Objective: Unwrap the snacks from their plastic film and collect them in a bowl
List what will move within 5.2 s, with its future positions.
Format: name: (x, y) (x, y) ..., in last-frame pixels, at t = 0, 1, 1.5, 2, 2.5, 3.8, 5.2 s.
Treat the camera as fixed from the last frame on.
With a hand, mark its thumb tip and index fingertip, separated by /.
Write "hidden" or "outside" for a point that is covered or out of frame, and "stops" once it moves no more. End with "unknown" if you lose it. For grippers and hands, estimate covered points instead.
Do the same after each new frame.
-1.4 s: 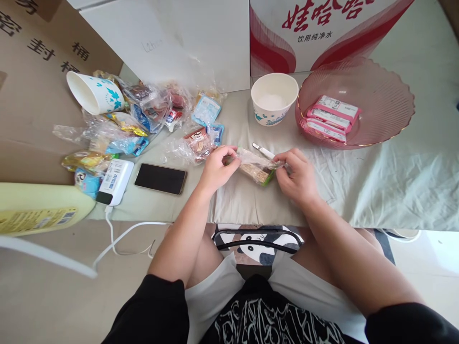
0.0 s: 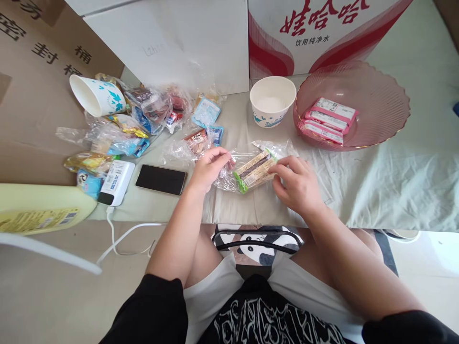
green-edged snack stick packets: (255, 170) (250, 173) (243, 173) (242, 173) (241, 173) (243, 187) (248, 199)
clear plastic film: (240, 166) (235, 167) (225, 164) (224, 164) (224, 162) (229, 160) (232, 171)
left hand: (234, 155)/(231, 161) (214, 146)/(218, 157) (202, 138)/(216, 148) (202, 137)/(219, 146) (202, 137)/(219, 146) (207, 139)/(206, 146) (212, 139)/(207, 147)
right hand: (279, 174)/(268, 172) (264, 181)/(253, 174) (258, 186)/(250, 181) (258, 188)/(243, 179) (256, 189)/(241, 170) (254, 188)/(243, 175) (252, 198)/(247, 180)

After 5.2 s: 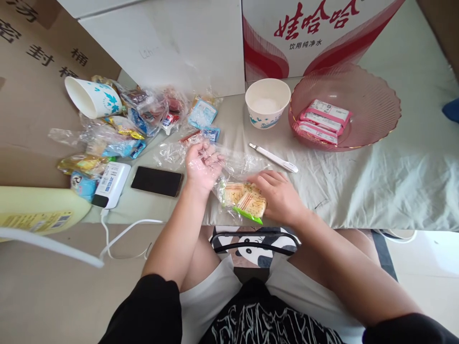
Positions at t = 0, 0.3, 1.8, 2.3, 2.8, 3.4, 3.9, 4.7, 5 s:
green-edged snack stick packets: (244, 200) (273, 183) hidden (378, 117) stops
clear plastic film: (228, 172) (235, 178) (248, 178) (251, 179) (240, 194) (270, 182) (246, 177) (252, 167) (253, 167)
left hand: (208, 140)/(203, 149) (207, 145)/(201, 149) (212, 147)/(207, 153) (213, 147)/(210, 152) (210, 142)/(206, 165) (232, 146)/(233, 144) (208, 138)/(210, 138) (223, 146)/(219, 146) (218, 141)/(213, 144)
right hand: (248, 200)/(243, 181) (262, 194)/(256, 172) unknown

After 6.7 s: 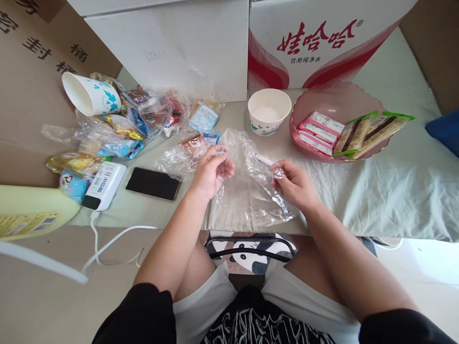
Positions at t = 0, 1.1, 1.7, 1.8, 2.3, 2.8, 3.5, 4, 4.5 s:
clear plastic film: (250, 180) (250, 172) (259, 178) (263, 176) (265, 178) (272, 176) (256, 207) (264, 192) (264, 202)
left hand: (230, 155)/(225, 152) (216, 147)/(211, 146) (208, 156)/(199, 166) (214, 156)/(206, 161) (216, 160)/(211, 163) (195, 139)/(204, 154) (216, 155)/(234, 145) (259, 187)/(260, 171) (250, 174)/(247, 169)
right hand: (270, 172)/(269, 173) (286, 167)/(291, 166) (331, 164)/(329, 174) (330, 164)/(328, 175) (313, 163)/(315, 168) (358, 156)/(346, 171) (253, 212)/(257, 210) (261, 178)/(263, 182) (273, 179)/(273, 180)

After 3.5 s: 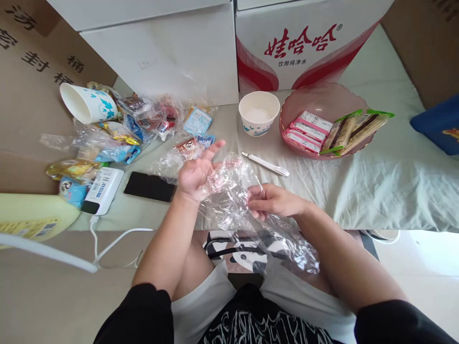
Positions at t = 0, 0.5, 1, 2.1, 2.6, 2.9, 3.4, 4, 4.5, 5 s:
clear plastic film: (247, 205) (255, 190) (254, 199) (248, 176) (247, 177) (248, 177) (247, 178) (247, 179) (247, 178) (243, 175)
left hand: (207, 156)/(225, 147) (250, 186)/(252, 171) (240, 173)/(238, 169) (237, 169)/(234, 158) (236, 166)/(231, 165) (236, 165)/(231, 165) (237, 167)/(232, 166) (237, 168)/(232, 166) (236, 164)/(236, 161) (238, 171)/(233, 166)
right hand: (245, 209)/(250, 208) (250, 177)/(254, 181) (262, 177)/(263, 179) (261, 172)/(267, 163) (260, 172)/(266, 173) (262, 170)/(266, 175) (257, 173)/(264, 179) (259, 174)/(264, 179) (256, 176)/(264, 177) (259, 173)/(261, 172)

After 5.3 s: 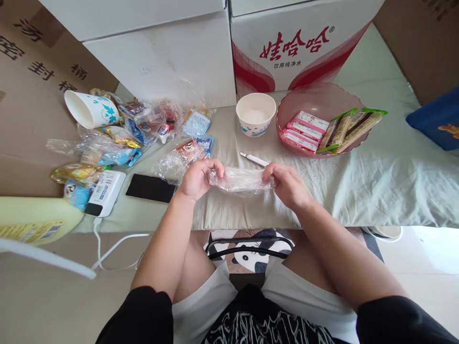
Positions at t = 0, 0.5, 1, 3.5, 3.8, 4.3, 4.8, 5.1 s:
clear plastic film: (242, 179) (254, 171) (221, 111) hidden (259, 107) stops
brown and blue snack packets in plastic film: (189, 154) (189, 154) (189, 154) (189, 154) (189, 154) (200, 155) (200, 157) (205, 159)
left hand: (220, 165)/(219, 175) (255, 179)/(249, 162) (222, 105)/(216, 99) unknown
right hand: (265, 169)/(266, 180) (250, 183)/(260, 184) (256, 161)/(256, 166) (266, 153)/(266, 156) (262, 159)/(262, 162) (262, 164)/(262, 167) (259, 164)/(258, 167) (256, 165)/(255, 168)

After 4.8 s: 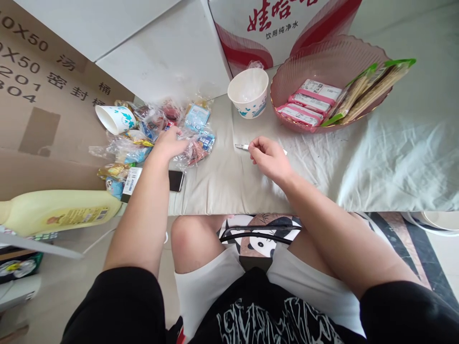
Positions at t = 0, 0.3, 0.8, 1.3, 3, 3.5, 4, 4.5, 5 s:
brown and blue snack packets in plastic film: (194, 148) (199, 149) (213, 151) (236, 153) (236, 153) (249, 145) (236, 152) (232, 156) (203, 166)
left hand: (193, 146)/(186, 137) (201, 153)/(196, 141) (215, 153)/(212, 139) (238, 153)/(233, 139) (231, 148)/(238, 142) (244, 182)/(247, 187) (230, 159)/(214, 133) (231, 159)/(232, 142) (204, 151)/(230, 143)
right hand: (250, 149)/(249, 153) (247, 151)/(247, 154) (247, 151)/(246, 153) (229, 153)/(229, 149) (225, 162)/(239, 154) (234, 147)/(245, 140) (224, 161)/(239, 146) (227, 160)/(231, 146) (224, 179)/(221, 152)

